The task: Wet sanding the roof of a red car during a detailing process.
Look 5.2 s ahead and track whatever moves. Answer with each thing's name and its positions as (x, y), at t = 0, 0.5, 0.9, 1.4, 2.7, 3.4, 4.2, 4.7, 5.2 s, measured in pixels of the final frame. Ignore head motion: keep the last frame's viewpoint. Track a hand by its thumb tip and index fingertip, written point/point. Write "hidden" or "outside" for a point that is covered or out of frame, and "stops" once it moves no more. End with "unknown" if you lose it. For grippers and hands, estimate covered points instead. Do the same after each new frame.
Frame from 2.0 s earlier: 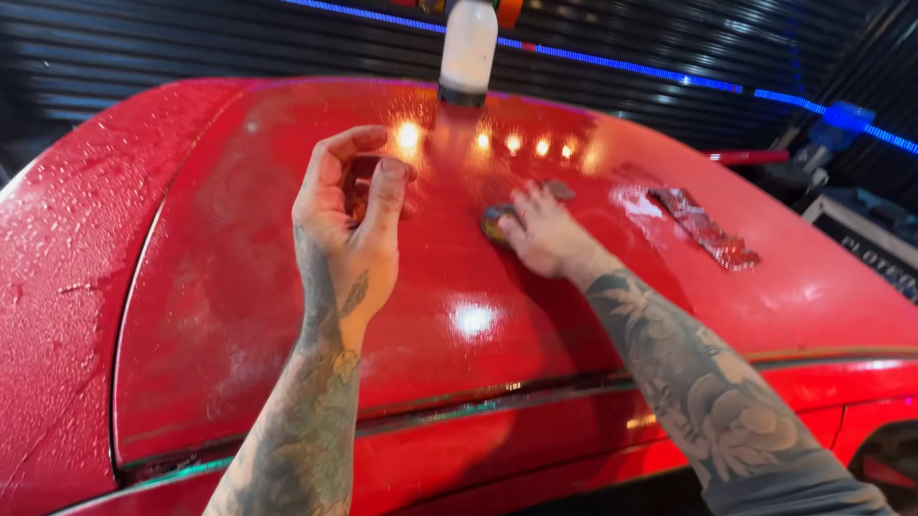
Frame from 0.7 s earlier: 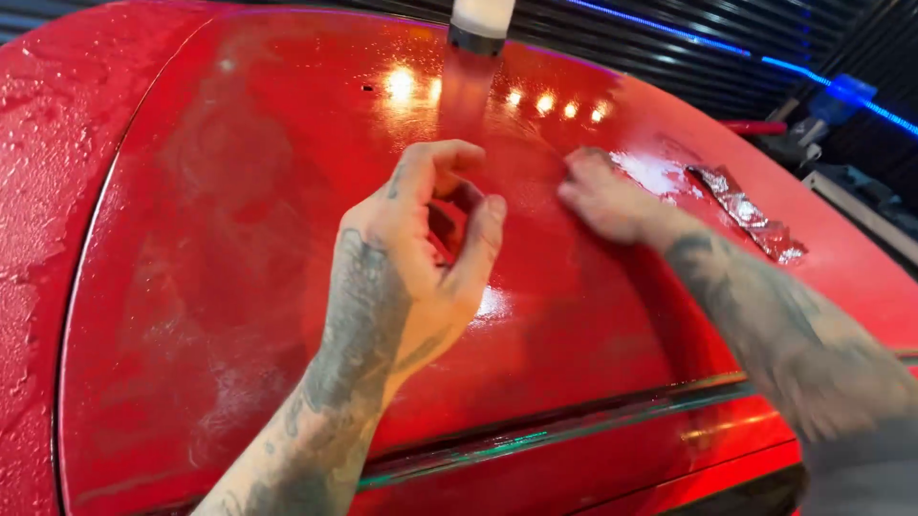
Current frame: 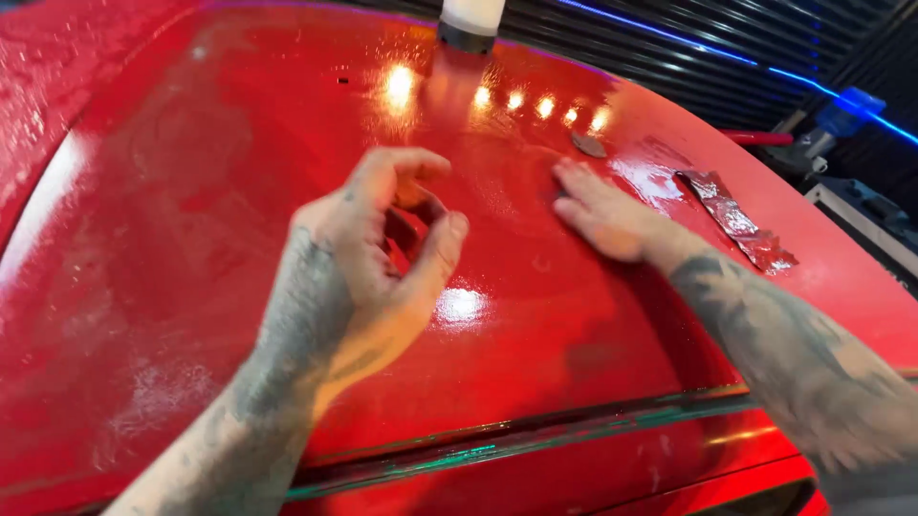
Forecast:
round yellow and blue abrasive disc: hidden hidden hidden hidden hidden hidden hidden (631, 314) (559, 326)
left hand: (455, 221)/(437, 173) (460, 240)/(443, 193) (458, 253)/(443, 208) (439, 231)/(423, 196) (486, 196)/(462, 153) (492, 208)/(467, 167) (494, 205)/(474, 168) (490, 199)/(471, 166) (512, 212)/(491, 166)
right hand: (561, 205)/(560, 166) (516, 189)/(525, 153) (536, 245)/(533, 196) (579, 207)/(581, 171) (604, 211)/(604, 170) (571, 279)/(566, 220) (631, 286)/(630, 236) (634, 331)/(623, 265) (554, 340)/(543, 269)

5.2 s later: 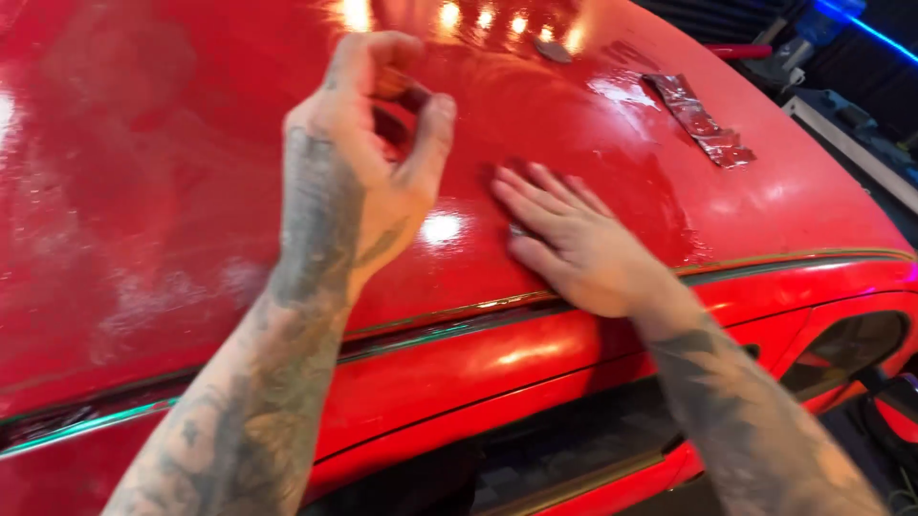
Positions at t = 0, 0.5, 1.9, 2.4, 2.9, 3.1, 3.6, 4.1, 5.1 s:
round yellow and blue abrasive disc: (519, 232) (488, 224) hidden hidden hidden hidden hidden hidden hidden
left hand: (444, 100)/(417, 52) (430, 99)/(394, 48) (429, 95)/(393, 46) (449, 92)/(408, 47) (441, 92)/(405, 53) (426, 77)/(396, 32) (434, 68)/(408, 32) (411, 76)/(380, 39) (384, 90)/(344, 46)
right hand: (515, 245)/(500, 180) (488, 240)/(472, 177) (473, 255)/(447, 196) (465, 286)/(432, 231) (484, 252)/(451, 189) (542, 250)/(503, 193) (634, 209)/(623, 158) (540, 243)/(538, 187) (382, 214)/(399, 160)

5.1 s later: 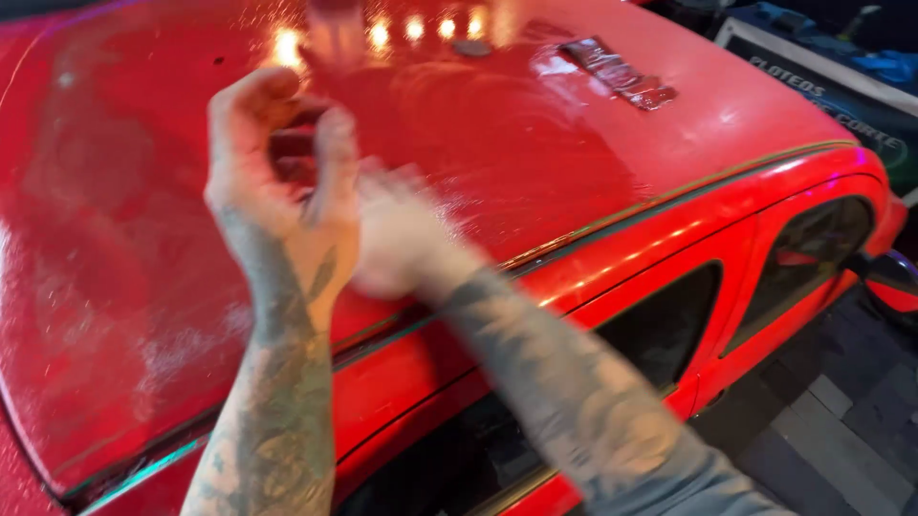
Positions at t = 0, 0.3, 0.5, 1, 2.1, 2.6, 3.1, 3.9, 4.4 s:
left hand: (339, 112)/(293, 78) (143, 118)/(121, 108) (61, 160)/(52, 140) (147, 141)/(127, 133) (141, 162)/(169, 173) unknown
right hand: (361, 223)/(367, 168) (518, 175)/(521, 137) (602, 148)/(614, 120) (409, 187)/(383, 139) (525, 117)/(508, 80) (533, 114)/(507, 78) (519, 74)/(499, 45) (481, 87)/(468, 59) (441, 97)/(429, 66)

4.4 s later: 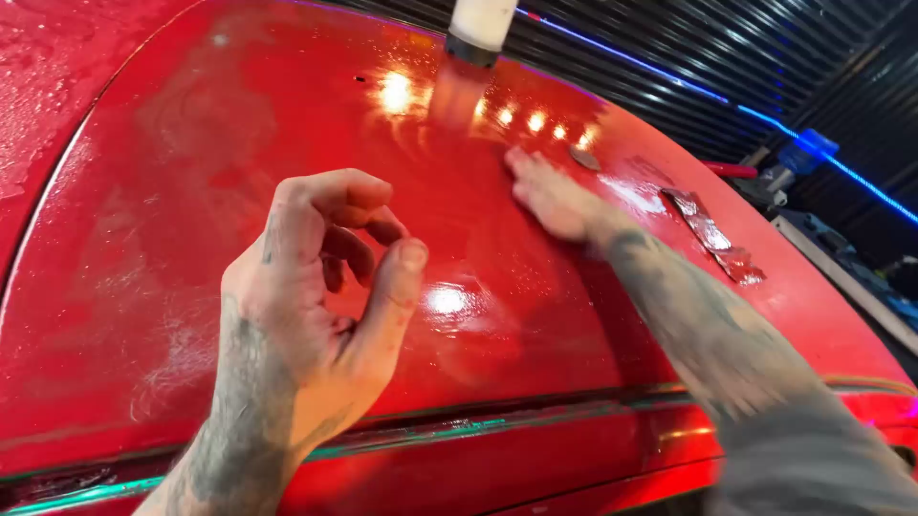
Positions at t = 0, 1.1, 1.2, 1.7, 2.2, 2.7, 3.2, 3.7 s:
round yellow and blue abrasive disc: hidden hidden hidden hidden hidden hidden (494, 262) (577, 277)
left hand: (405, 247)/(367, 195) (417, 244)/(370, 186) (414, 243)/(366, 187) (388, 237)/(337, 184) (377, 240)/(318, 188) (393, 238)/(337, 187) (433, 228)/(381, 177) (531, 324)/(519, 251)
right hand: (526, 195)/(522, 161) (495, 169)/(490, 136) (482, 210)/(469, 162) (490, 232)/(471, 182) (482, 199)/(466, 157) (444, 168)/(439, 127) (490, 237)/(468, 180) (799, 262)/(708, 206)

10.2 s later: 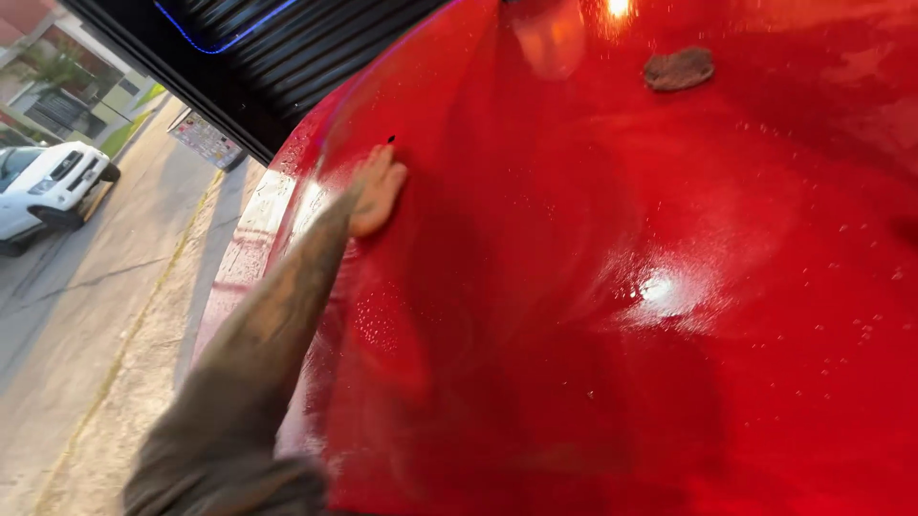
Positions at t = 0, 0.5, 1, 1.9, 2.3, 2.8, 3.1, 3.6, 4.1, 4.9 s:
left hand: (387, 171)/(374, 156) (411, 187)/(398, 160) (411, 187)/(395, 164) (479, 145)/(461, 116) (461, 181)/(458, 144) (485, 158)/(471, 122) (489, 153)/(475, 113) (485, 161)/(481, 139) (534, 150)/(516, 122) (546, 156)/(532, 117)

